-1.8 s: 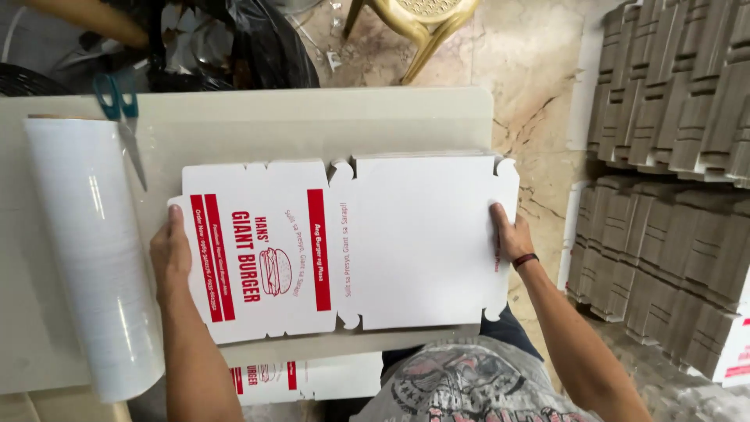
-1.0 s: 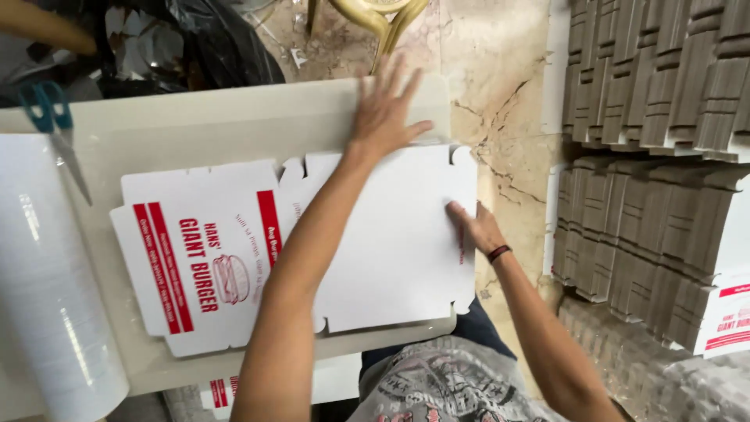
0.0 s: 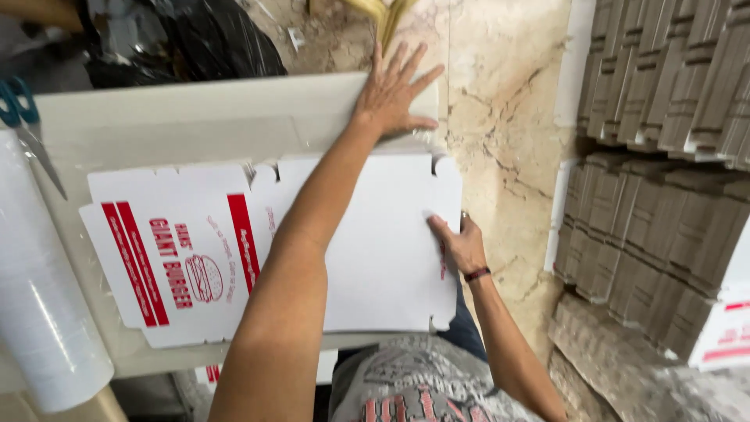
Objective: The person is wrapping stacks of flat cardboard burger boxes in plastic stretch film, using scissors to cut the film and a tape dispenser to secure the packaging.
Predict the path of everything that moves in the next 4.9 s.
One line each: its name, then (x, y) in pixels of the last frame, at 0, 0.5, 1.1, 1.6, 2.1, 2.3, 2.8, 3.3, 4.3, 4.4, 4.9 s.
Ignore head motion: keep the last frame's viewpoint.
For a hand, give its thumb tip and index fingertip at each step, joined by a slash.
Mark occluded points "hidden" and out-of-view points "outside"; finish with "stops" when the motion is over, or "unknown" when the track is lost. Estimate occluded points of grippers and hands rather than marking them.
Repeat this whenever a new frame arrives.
stack of flat white burger boxes: (264, 250) (284, 258) (279, 268) (299, 265) (373, 258) (373, 258) (377, 235) (373, 233) (364, 206) (358, 206) (350, 203)
left hand: (441, 127)/(443, 64) (431, 187)/(416, 152) (406, 332)/(394, 325) (446, 320)/(402, 324) (474, 335)/(444, 331) (463, 296)/(430, 304) (438, 289)/(434, 294) (450, 297)/(445, 302) (438, 287)/(435, 291) (435, 291)/(435, 294) (441, 296)/(438, 296)
right hand: (432, 218)/(444, 229) (452, 179)/(475, 160) (424, 167)/(417, 143) (415, 142)/(420, 123) (463, 131)/(441, 121) (451, 141)/(440, 125) (440, 141)/(442, 128) (440, 133)/(443, 124) (442, 130)/(459, 113) (446, 130)/(457, 116) (442, 129)/(451, 117)

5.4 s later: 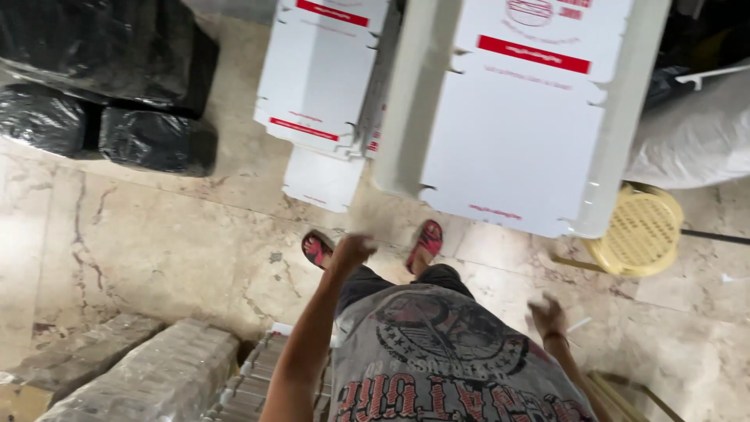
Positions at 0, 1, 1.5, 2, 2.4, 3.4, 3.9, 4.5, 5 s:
stack of flat white burger boxes: (326, 53) (326, 53) (326, 53) (339, 48) (337, 56) (290, 63) (295, 74) (238, 35) (239, 139)
left hand: (373, 248)/(372, 238) (140, 149)/(148, 147) (178, 30)/(183, 34) outside outside outside outside outside outside
right hand: (531, 302)/(549, 292) (316, 221)/(324, 223) (275, 160)/(287, 172) (270, 125)/(273, 139) (278, 101)/(282, 115) (334, 117)/(339, 131) (352, 124)/(345, 148) (282, 160)/(260, 161) (268, 293)/(253, 286)

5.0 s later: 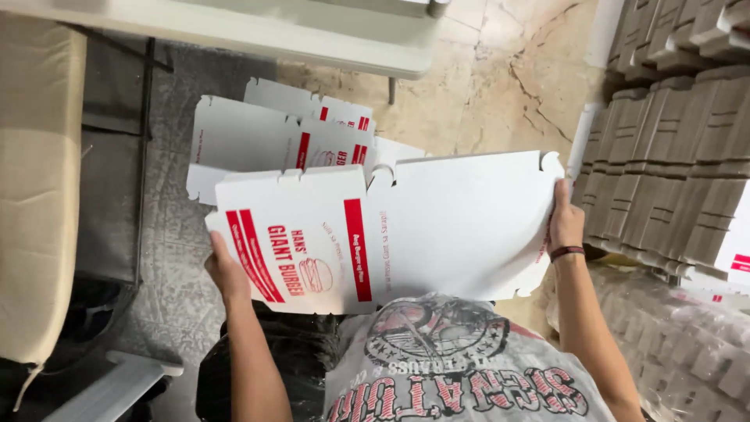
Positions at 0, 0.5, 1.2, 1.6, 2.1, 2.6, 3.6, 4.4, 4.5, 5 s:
stack of flat white burger boxes: (387, 234) (463, 194) (387, 6) outside outside outside outside outside outside outside
left hand: (221, 221)/(232, 241) (314, 145)/(317, 163) outside outside outside outside outside outside/(391, 5) outside (453, 0)/(441, 9)
right hand: (558, 183)/(545, 207) (660, 170)/(633, 184) outside outside outside outside outside outside outside outside

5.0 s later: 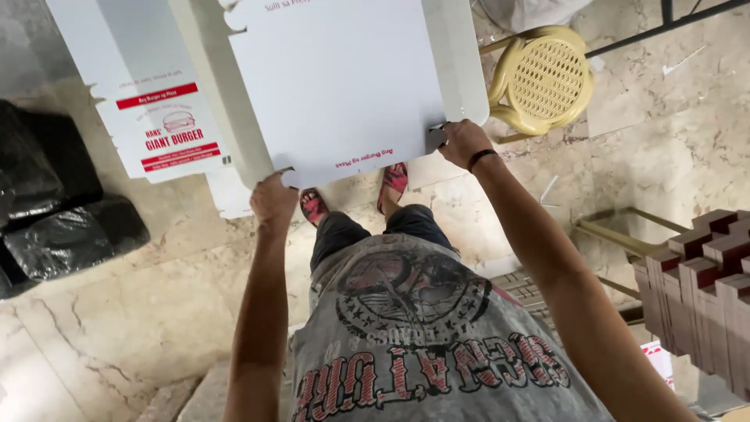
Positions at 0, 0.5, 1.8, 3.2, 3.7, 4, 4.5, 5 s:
stack of flat white burger boxes: (334, 64) (323, 7) (319, 9) (324, 26) stops
left hand: (297, 187)/(293, 178) (292, 185)/(284, 182) outside (245, 207)/(227, 208) (298, 189)/(284, 175) (310, 205)/(308, 205) (263, 185)/(275, 200) (266, 157)/(276, 168)
right hand: (444, 144)/(449, 138) (447, 142)/(452, 133) outside (503, 119)/(512, 118) (456, 144)/(459, 133) (446, 167)/(447, 163) (471, 122)/(474, 133) (446, 104)/(444, 118)

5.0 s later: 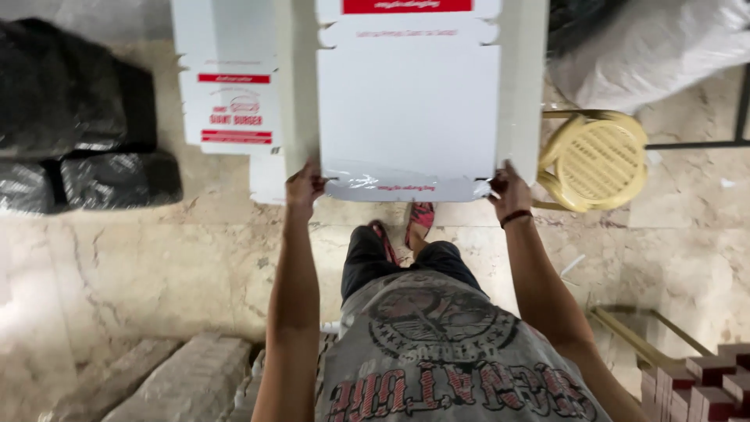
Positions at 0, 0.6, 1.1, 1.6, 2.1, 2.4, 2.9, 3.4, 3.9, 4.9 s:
left hand: (315, 162)/(320, 174) (328, 198)/(331, 180) (307, 209)/(312, 172) (326, 193)/(325, 190) (328, 182)/(328, 180) (319, 182)/(323, 184) (332, 196)/(327, 178) (333, 185)/(326, 177) (456, 193)/(467, 186) (487, 195)/(493, 190)
right hand: (496, 161)/(490, 173) (394, 166)/(405, 170) (326, 208)/(327, 199) (310, 193)/(322, 193) (309, 179)/(321, 177) (325, 180)/(334, 183) (365, 160)/(353, 150) (512, 199)/(520, 191) (502, 193)/(498, 183) (479, 179)/(480, 184)

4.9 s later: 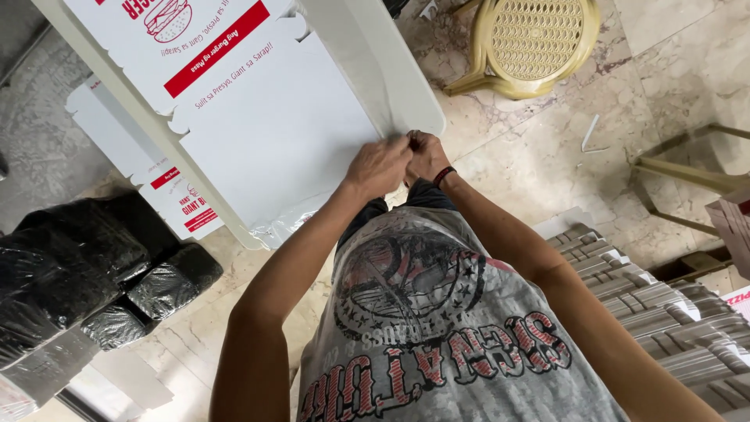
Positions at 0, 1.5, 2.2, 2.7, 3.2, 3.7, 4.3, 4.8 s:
roll of clear stretch film: hidden outside outside outside outside outside (257, 26) (324, 129)
left hand: (400, 166)/(404, 157) (234, 184)/(205, 168) (109, 76)/(94, 75) outside outside outside (52, 70)/(72, 98) (150, 186)/(171, 204)
right hand: (397, 146)/(402, 148) (384, 143)/(404, 159) outside outside outside outside outside (398, 19)/outside

